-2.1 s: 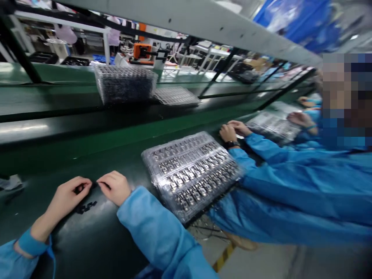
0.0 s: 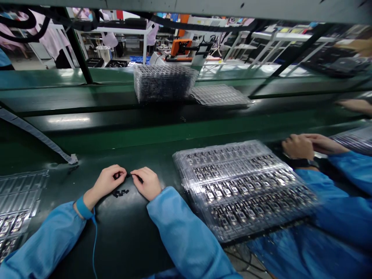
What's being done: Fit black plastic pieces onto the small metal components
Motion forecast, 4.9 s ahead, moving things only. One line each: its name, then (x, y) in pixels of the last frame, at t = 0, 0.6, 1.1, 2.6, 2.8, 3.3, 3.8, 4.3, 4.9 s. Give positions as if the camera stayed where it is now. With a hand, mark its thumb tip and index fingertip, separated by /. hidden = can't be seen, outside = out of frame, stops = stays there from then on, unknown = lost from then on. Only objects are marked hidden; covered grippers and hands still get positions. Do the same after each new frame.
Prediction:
right hand: (135, 175)/(130, 174) (134, 175)/(130, 174) (135, 175)/(130, 174) (139, 175)/(131, 173) (138, 175)/(131, 174) (135, 173)/(131, 172) (144, 163)/(147, 159) (150, 160)/(149, 156) (146, 164)/(148, 157)

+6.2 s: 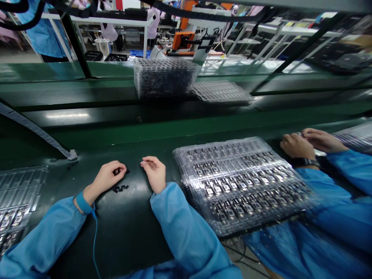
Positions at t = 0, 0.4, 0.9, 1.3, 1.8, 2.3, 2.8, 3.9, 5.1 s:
small metal component: (139, 119) (139, 119) (139, 119) (139, 119) (139, 119) (139, 119) (139, 119) (107, 139) (127, 171)
left hand: (125, 170)/(126, 171) (125, 172)/(126, 171) (126, 173)/(125, 171) (126, 172)/(126, 171) (125, 173)/(125, 171) (119, 162)/(119, 163) (112, 136)/(111, 137) (105, 144)/(99, 132) (130, 173)/(130, 168)
right hand: (143, 162)/(143, 159) (140, 163)/(142, 158) (139, 163)/(142, 160) (140, 163)/(140, 161) (140, 162)/(140, 159) (140, 161)/(139, 158) (141, 161)/(139, 159) (137, 164)/(135, 160) (132, 168)/(134, 163)

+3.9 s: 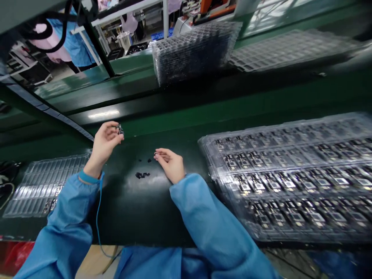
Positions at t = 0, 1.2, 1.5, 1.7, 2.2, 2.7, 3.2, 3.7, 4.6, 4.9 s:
small metal component: (119, 130) (146, 160) (146, 161) (147, 159) (150, 156) (208, 161) (216, 156) outside (279, 160) (269, 158)
left hand: (125, 136)/(119, 126) (150, 163)/(150, 159) (151, 165)/(151, 159) (151, 164)/(150, 158) (143, 157)/(141, 150) (134, 150)/(134, 148) (135, 151)/(136, 149) (136, 153)/(137, 150) stops
right hand: (156, 155)/(155, 151) (151, 158)/(153, 154) (153, 157)/(153, 153) (157, 153)/(154, 151) (152, 156)/(156, 150) (204, 160)/(214, 150) (204, 162)/(220, 151) (366, 143)/outside (273, 161)/(273, 161) (242, 160)/(244, 159)

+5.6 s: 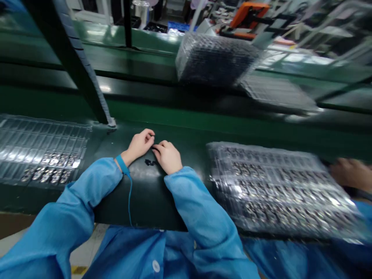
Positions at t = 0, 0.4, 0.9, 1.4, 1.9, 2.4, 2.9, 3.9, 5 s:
right hand: (155, 149)/(154, 148) (153, 147)/(153, 150) (185, 141)/(188, 141) (183, 142)/(182, 139) stops

